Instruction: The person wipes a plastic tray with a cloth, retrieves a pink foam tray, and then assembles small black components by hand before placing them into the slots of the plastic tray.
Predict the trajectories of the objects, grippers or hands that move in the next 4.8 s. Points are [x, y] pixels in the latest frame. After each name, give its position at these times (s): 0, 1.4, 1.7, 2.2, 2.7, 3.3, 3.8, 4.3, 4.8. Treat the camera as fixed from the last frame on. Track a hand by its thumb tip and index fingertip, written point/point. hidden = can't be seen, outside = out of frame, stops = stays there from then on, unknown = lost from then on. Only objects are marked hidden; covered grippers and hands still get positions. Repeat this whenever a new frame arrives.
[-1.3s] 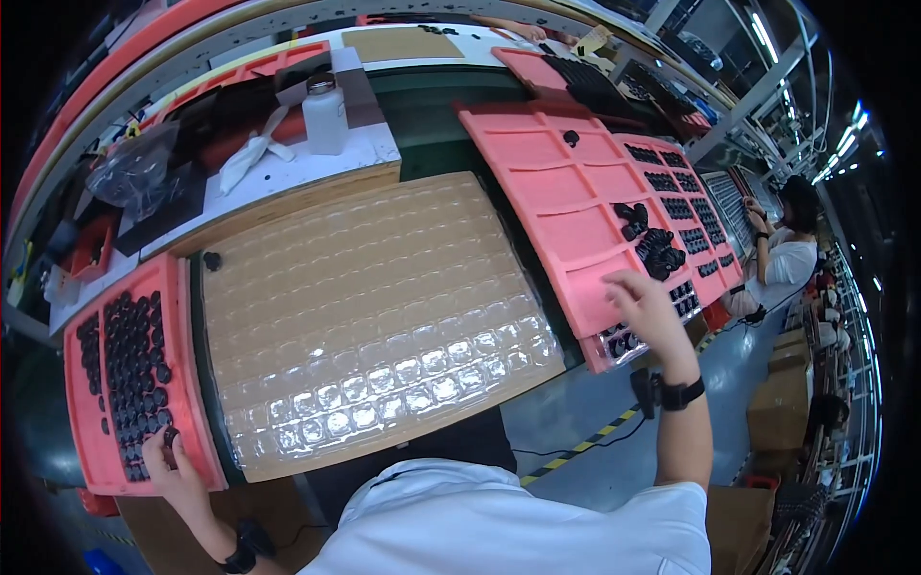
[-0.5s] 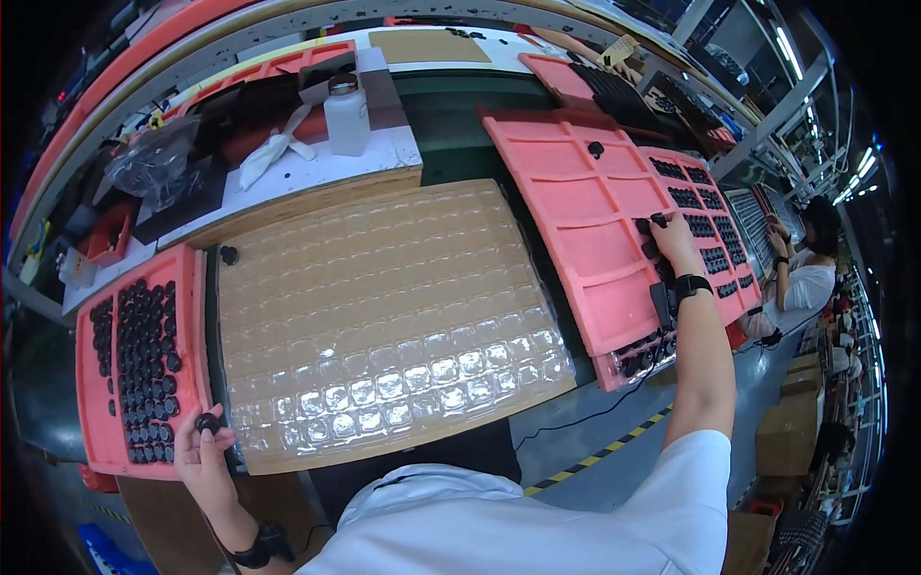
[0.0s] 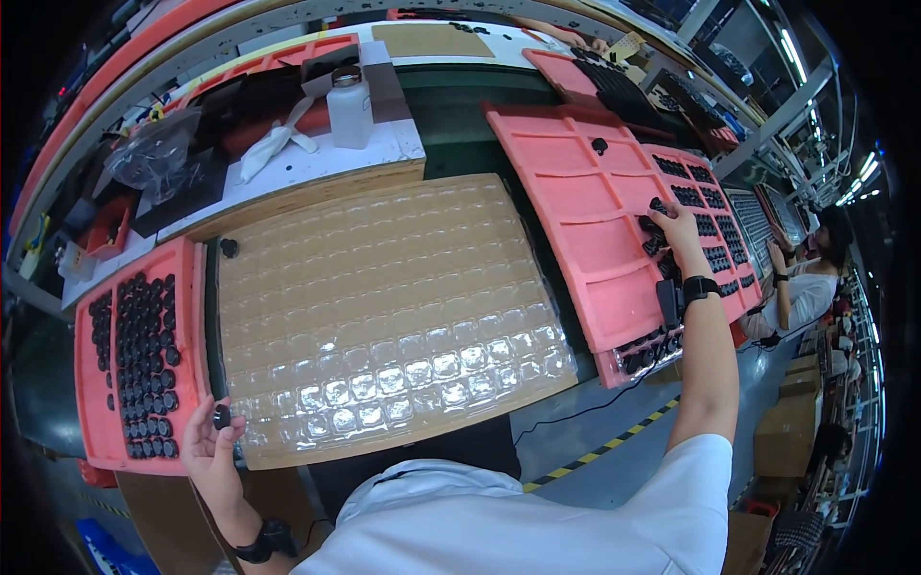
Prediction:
round black cap: [222, 417] [320, 428] [315, 426] [310, 418] [311, 419] [364, 400] [355, 406] stops
stack of black discs: [659, 207] [344, 403] [342, 389] [361, 384] [355, 386] [380, 386] [360, 382] stops
small black disc: hidden hidden hidden hidden hidden [399, 387] [416, 383] [368, 414] [363, 411]
left hand: [224, 426]/[210, 399] [338, 447]/[316, 413] [334, 443]/[312, 410] [329, 435]/[306, 402] [323, 434]/[307, 401] [366, 411]/[364, 380] [353, 418]/[355, 385] [356, 433]/[349, 392] [350, 430]/[346, 388]
right hand: [652, 210]/[660, 202] [377, 413]/[346, 385] [394, 405]/[365, 375] [423, 394]/[415, 367] [391, 400]/[390, 377] [413, 396]/[404, 377] [423, 390]/[417, 371] [387, 417]/[378, 392] [412, 397]/[405, 377]

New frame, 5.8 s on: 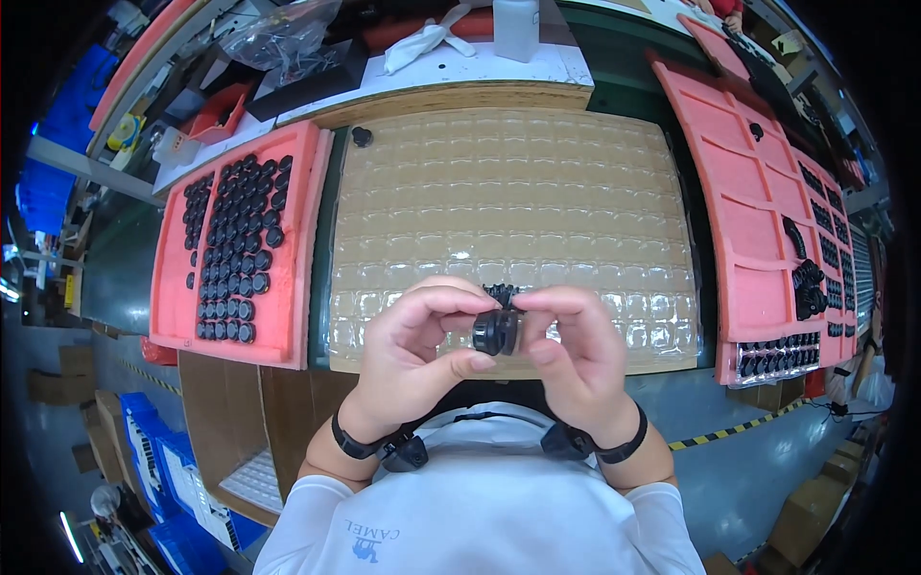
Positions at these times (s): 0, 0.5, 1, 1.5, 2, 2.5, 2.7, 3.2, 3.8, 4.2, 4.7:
round black cap: [488, 332] [494, 346] [496, 338] [487, 337] [479, 370] [489, 395] [472, 361] [402, 200] [399, 133] [383, 133] [383, 133]
small black disc: [509, 332] [522, 343] [531, 331] [506, 338] hidden hidden hidden hidden hidden hidden hidden
left hand: [493, 368]/[485, 303] [499, 376]/[490, 318] [501, 368]/[489, 315] [486, 372]/[480, 304] [441, 368]/[496, 344] [448, 393]/[503, 361] [430, 368]/[477, 325] [397, 311]/[401, 284] [410, 322]/[414, 305] [412, 324]/[414, 306] [480, 320]/[477, 283]
right hand: [545, 340]/[532, 298] [530, 327]/[515, 302] [523, 337]/[517, 298] [492, 382]/[511, 304] [491, 413]/[516, 342] [500, 447]/[497, 419] [495, 434]/[483, 392] [413, 210]/[404, 190] [395, 133]/[402, 121] [402, 160]/[409, 147] [536, 322]/[536, 296]

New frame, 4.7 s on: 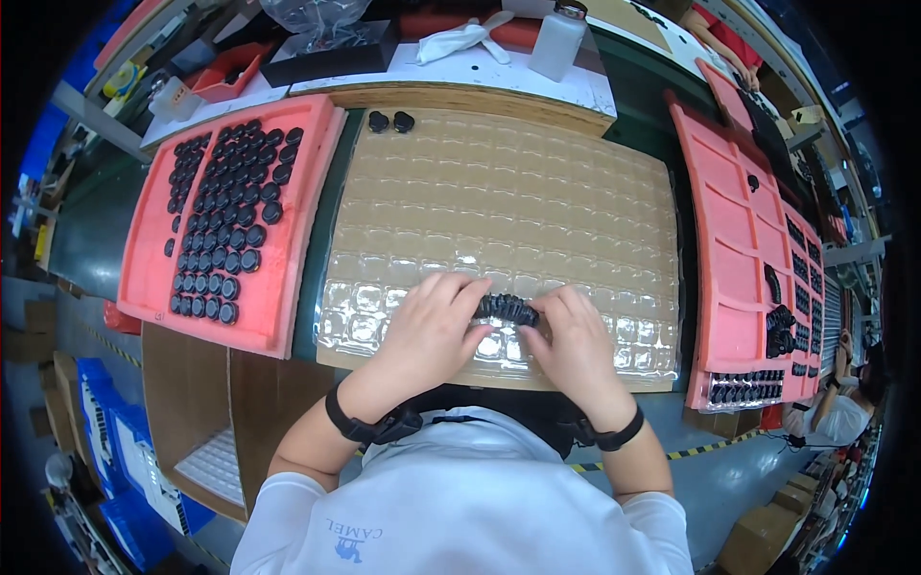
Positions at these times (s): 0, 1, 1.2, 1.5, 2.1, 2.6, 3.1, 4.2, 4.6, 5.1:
stack of black discs: [504, 308] [412, 372] [386, 389] [408, 394] [456, 407] [467, 415] [466, 416] [324, 322] [304, 361] [303, 341]
pink foam tray of black caps: [230, 218] [230, 218] [230, 218] [230, 218] [230, 218] [230, 218] [230, 218] [230, 218] [230, 218] [190, 237]
left hand: [481, 327]/[484, 290] [434, 386]/[432, 356] [419, 400]/[421, 368] [428, 404]/[435, 386] [456, 413]/[472, 398] [475, 419]/[485, 401] [472, 426]/[480, 410] [342, 327]/[348, 330] [313, 362]/[312, 346] [311, 343]/[303, 311]
right hand: [532, 335]/[536, 309] [438, 390]/[421, 362] [418, 407]/[408, 384] [436, 417]/[435, 395] [485, 442]/[492, 421] [495, 449]/[504, 430] [491, 453]/[497, 432] [499, 358]/[489, 318] [316, 234]/[322, 227] [289, 219]/[280, 213]

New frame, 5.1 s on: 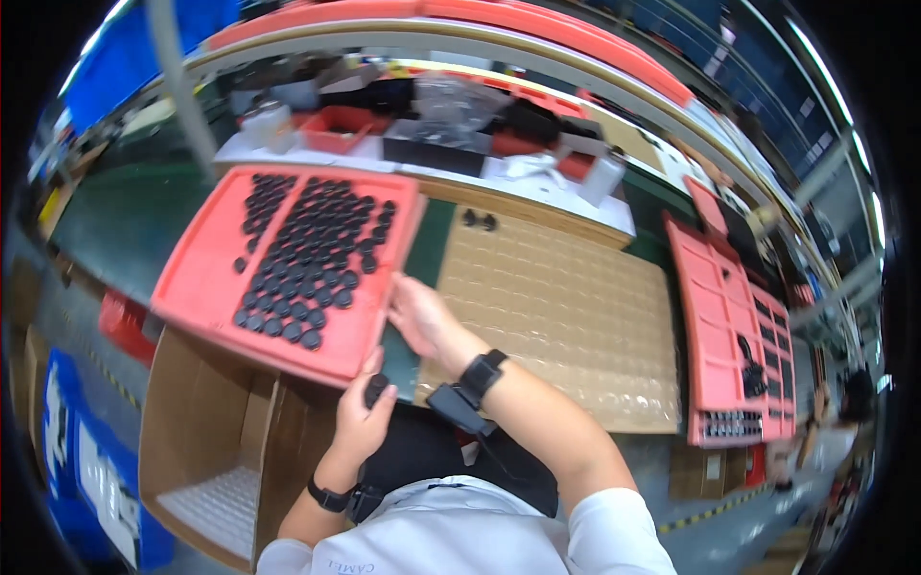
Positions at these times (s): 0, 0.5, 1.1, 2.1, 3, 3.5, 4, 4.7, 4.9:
stack of black discs: [376, 390] [367, 387] [353, 378] [503, 340] [544, 347] [508, 360] [506, 397] [429, 387] [389, 389]
left hand: [389, 390]/[380, 362] [385, 385]/[383, 361] [374, 373]/[368, 354] [520, 346]/[518, 325] [563, 350]/[555, 332] [529, 348]/[520, 337] [525, 407]/[513, 397] [422, 369]/[456, 388] [376, 362]/[416, 387]
right hand: [391, 276]/[372, 271] [648, 395]/[659, 378] [652, 405]/[665, 393] [752, 436]/[742, 432] [746, 428]/[741, 427] [742, 451]/[742, 450] [688, 428]/[691, 422] [450, 381]/[433, 363] [406, 358]/[391, 355]

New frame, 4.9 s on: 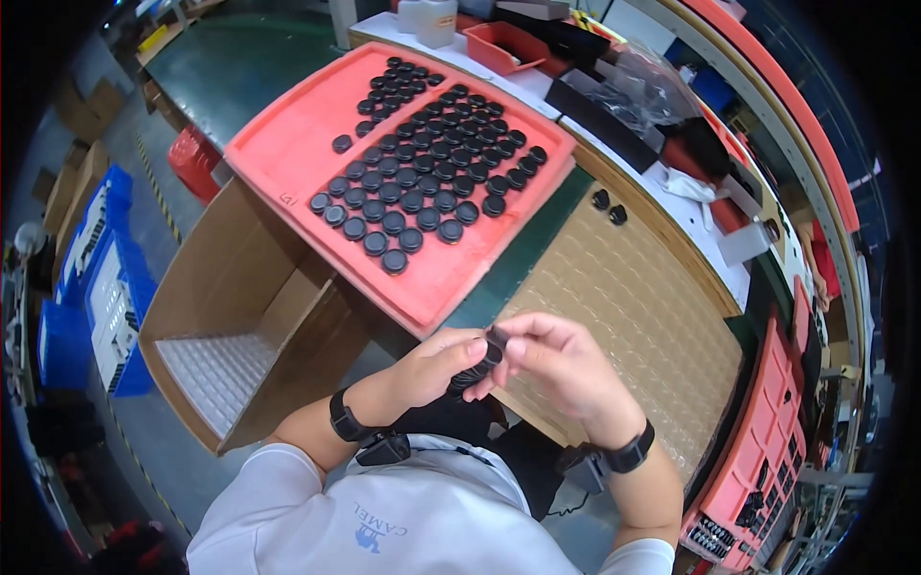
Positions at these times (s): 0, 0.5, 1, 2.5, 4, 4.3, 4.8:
stack of black discs: [476, 367] [382, 342] [452, 342] [552, 428] [553, 412] [550, 364] [532, 367]
round black cap: [449, 230] [446, 233] [505, 349] [597, 443] [594, 430] [621, 351] [639, 230]
small black disc: [498, 338] [455, 232] [515, 349] hidden [591, 434] hidden hidden
left hand: [480, 335]/[502, 374] [371, 321]/[412, 350] [486, 366]/[489, 325] [567, 453]/[589, 417] [571, 439]/[589, 402] [570, 381]/[574, 361] [528, 351]/[551, 382]
right hand: [513, 344]/[497, 331] [456, 239]/[459, 219] [512, 358]/[519, 338] [609, 441]/[609, 415] [583, 446]/[608, 424] [618, 366]/[627, 344] [636, 229]/[644, 227]

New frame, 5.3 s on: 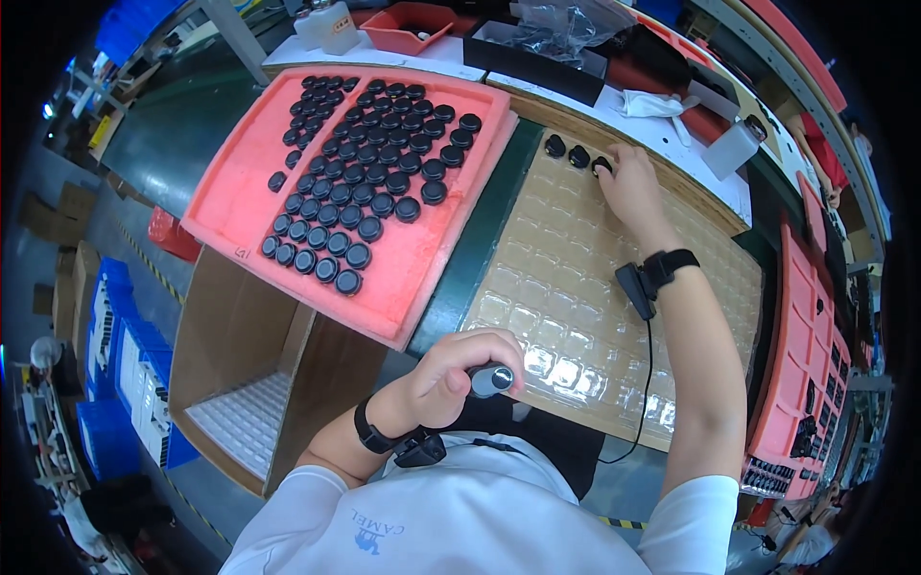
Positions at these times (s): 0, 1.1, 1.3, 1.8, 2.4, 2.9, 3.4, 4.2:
stack of black discs: [489, 379] [467, 409] [472, 402] [370, 347] [328, 338] [459, 372] [514, 400] [522, 401]
round black cap: [407, 210] [407, 210] [407, 210] [407, 210] [402, 267] [506, 405] [561, 406] [575, 399]
small black disc: hidden hidden [484, 399] [422, 266] [414, 261] [521, 412] [617, 403] [590, 398]
left hand: [449, 381]/[513, 382] [451, 471]/[487, 386] [489, 459]/[485, 377] [413, 369]/[401, 329] [358, 333]/[375, 321] [497, 410]/[519, 373] [564, 434]/[557, 380] [570, 423]/[572, 372]
right hand: [599, 165]/[607, 151] [509, 448]/[483, 443] [495, 411]/[488, 376] [426, 278]/[424, 263] [424, 276]/[415, 248] [529, 420]/[530, 396] [630, 407]/[609, 379] [599, 394]/[599, 371]

